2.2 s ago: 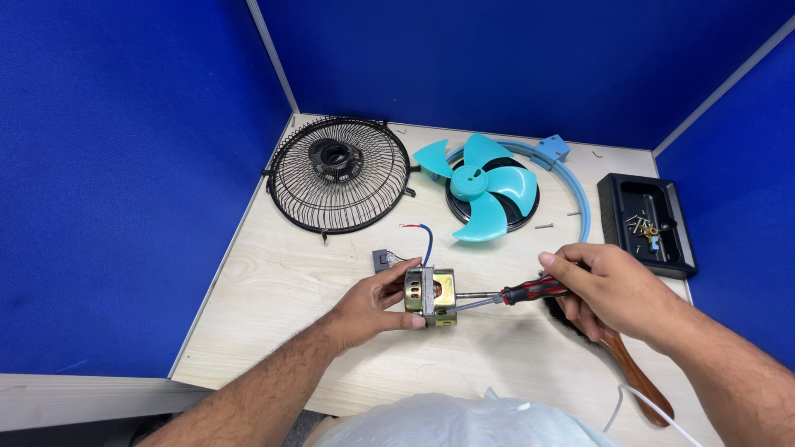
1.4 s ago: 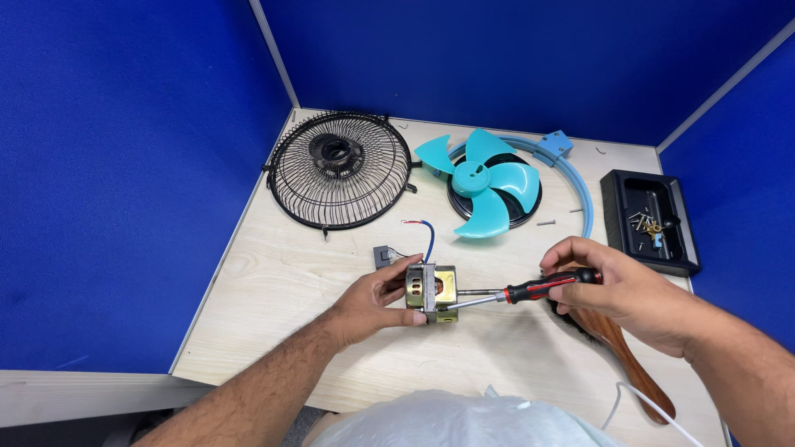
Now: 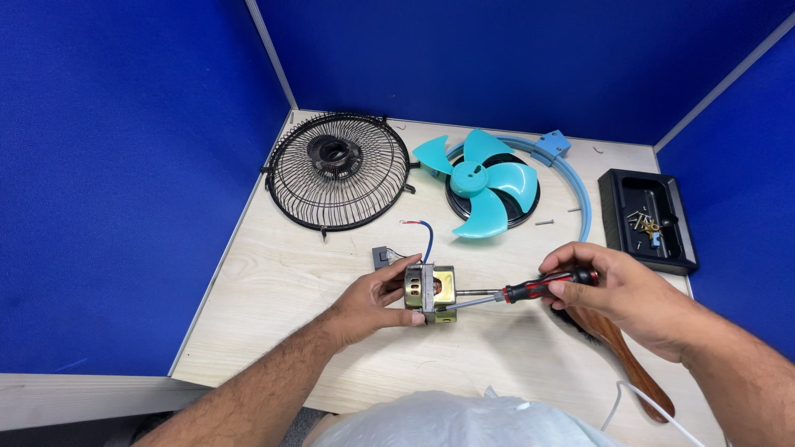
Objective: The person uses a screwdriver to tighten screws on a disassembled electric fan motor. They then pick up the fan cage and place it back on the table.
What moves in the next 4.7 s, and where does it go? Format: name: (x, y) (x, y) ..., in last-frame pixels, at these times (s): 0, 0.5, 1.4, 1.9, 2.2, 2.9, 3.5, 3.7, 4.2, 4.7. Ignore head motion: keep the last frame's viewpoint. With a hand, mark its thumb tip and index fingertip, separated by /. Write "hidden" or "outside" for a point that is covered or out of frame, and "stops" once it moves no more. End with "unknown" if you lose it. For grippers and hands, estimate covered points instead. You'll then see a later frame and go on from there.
red and black screwdriver: (518, 292) (513, 292) (509, 300) (509, 305) (512, 306) (516, 306) (516, 300) (517, 302) (518, 298) (521, 304)
right hand: (546, 283)/(540, 277) (544, 274)/(540, 275) (554, 279)/(553, 293) (539, 314)/(540, 297) (546, 308)/(548, 303) (555, 294)/(557, 319) (549, 284)/(539, 287) (550, 291)/(547, 287) (547, 301)/(541, 292) (549, 287)/(561, 329)

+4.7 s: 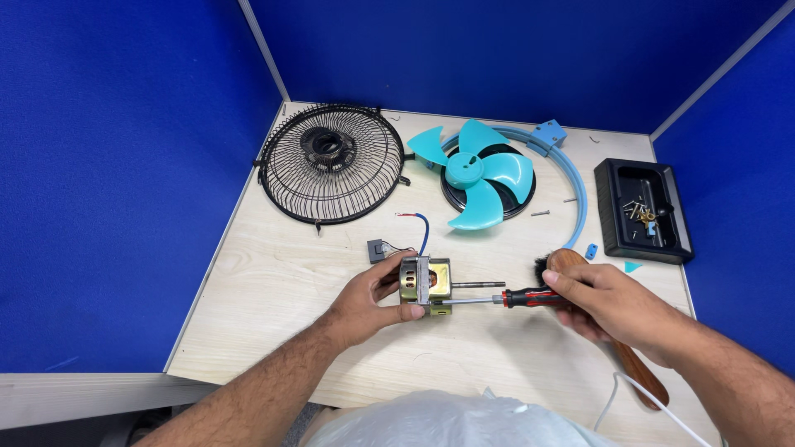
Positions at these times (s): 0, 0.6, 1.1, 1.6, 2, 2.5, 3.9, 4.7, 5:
red and black screwdriver: (514, 298) (503, 295) (504, 303) (557, 312) (522, 317) (479, 265) stops
metal fan motor with wires: (425, 284) (425, 286) (425, 287) (429, 284) (430, 282) (431, 279) (403, 295) (427, 285) (436, 289)
left hand: (425, 311)/(414, 252) (425, 316)/(416, 257) (425, 314)/(414, 258) (428, 309)/(409, 257) (429, 305)/(405, 256) (413, 268)/(394, 264) (399, 282)/(401, 289) (453, 316)/(407, 267) (436, 336)/(409, 283)
right hand: (545, 278)/(557, 320) (528, 285)/(528, 293) (536, 297)/(531, 307) (572, 328)/(574, 312) (531, 345)/(547, 328) (485, 264)/(495, 258) (491, 318)/(491, 305) (459, 314)/(462, 309) (474, 308)/(467, 305)

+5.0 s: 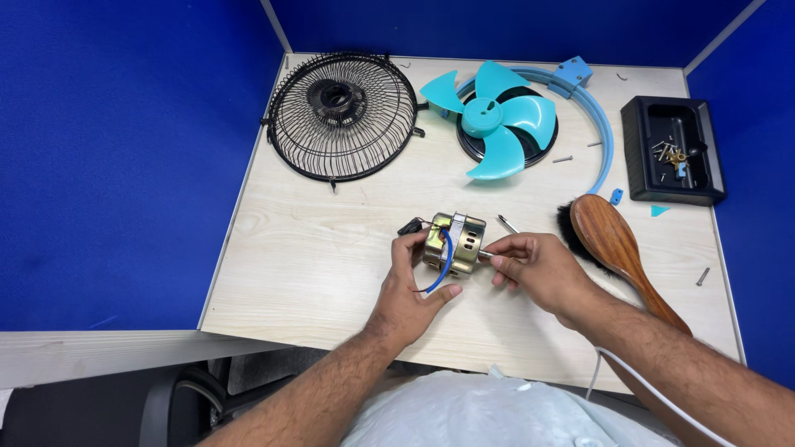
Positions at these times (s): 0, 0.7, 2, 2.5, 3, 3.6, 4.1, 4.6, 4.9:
long silver screw: (563, 159) (563, 159) (517, 202) (466, 241) (464, 238) (462, 233) hidden hidden hidden
left hand: (456, 290)/(426, 239) (472, 270)/(434, 220) (467, 287)/(447, 217) (463, 286)/(445, 215) (462, 287)/(449, 215) (464, 284)/(449, 211) stops
right hand: (494, 260)/(487, 257) (491, 267)/(487, 259) (528, 212)/(523, 205) (476, 248)/(475, 240) (476, 242)/(477, 235) (476, 243)/(475, 232) (474, 246)/(469, 232) (476, 266)/(465, 242) (470, 279)/(456, 245)

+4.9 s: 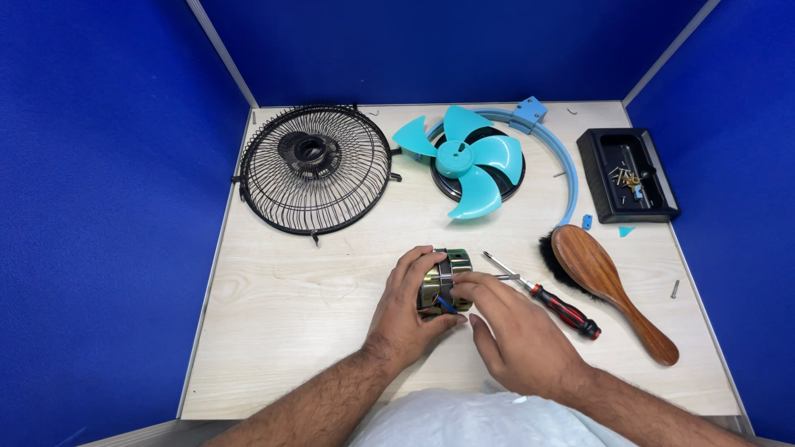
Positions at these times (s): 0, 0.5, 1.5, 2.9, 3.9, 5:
wooden brush: (596, 273) (596, 273) (634, 264) (657, 278) stops
turquoise fan blade: (455, 158) (455, 158) (455, 158) (435, 144) stops
round black fan base: (479, 168) (479, 168) (479, 168) (449, 166) (448, 174) (448, 174)
curved light blue plastic bracket: (544, 133) (544, 133) (544, 133) (531, 125) (523, 133) (523, 133)
right hand: (475, 324)/(457, 292) (476, 315)/(460, 280) (612, 280)/(656, 249) (471, 205)/(497, 182) (642, 205)/(653, 201) (590, 192)/(588, 192)

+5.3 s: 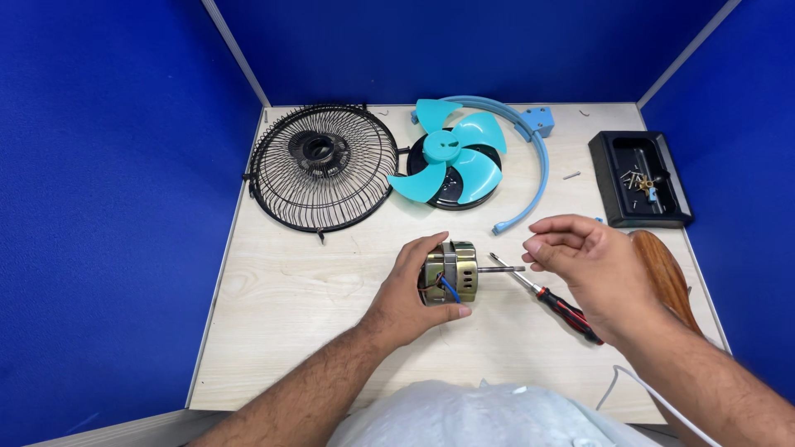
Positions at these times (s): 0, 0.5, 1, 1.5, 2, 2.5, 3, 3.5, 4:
metal fan motor with wires: (450, 272) (447, 255) (449, 253) (461, 279) (467, 271) (464, 295) (452, 266) stops
left hand: (470, 314)/(445, 234) (467, 294)/(430, 231) (462, 254)/(431, 238) (476, 323)/(457, 255) (482, 298)/(458, 244) (464, 337)/(473, 264) (463, 306)/(453, 226) (476, 296)/(477, 280) (459, 309)/(456, 306)
right hand: (533, 247)/(533, 236) (518, 258)/(510, 247) (520, 259)/(517, 241) (529, 263)/(530, 247) (532, 270)/(532, 251) (533, 272)/(532, 262) (525, 278)/(522, 271) (487, 281)/(478, 280) (470, 302)/(470, 286)

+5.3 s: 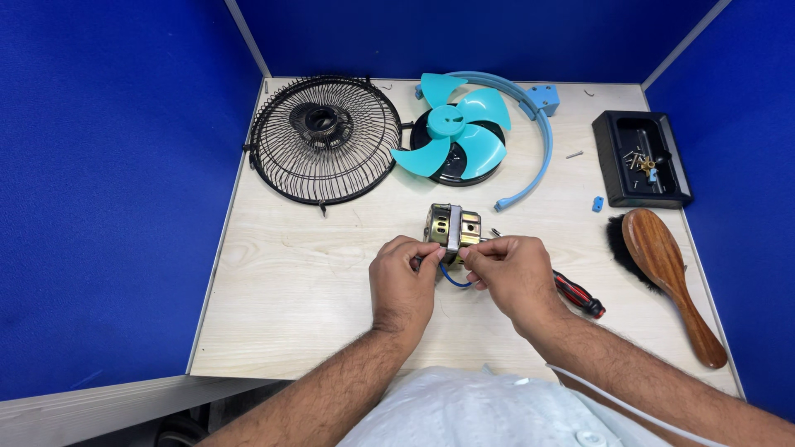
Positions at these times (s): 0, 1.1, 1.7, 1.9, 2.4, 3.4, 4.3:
left hand: (440, 254)/(437, 256) (436, 243)/(436, 242) (440, 246)/(439, 245) (440, 247)/(439, 245) (434, 259)/(444, 245) (447, 249)/(446, 242) (444, 247)/(447, 238)

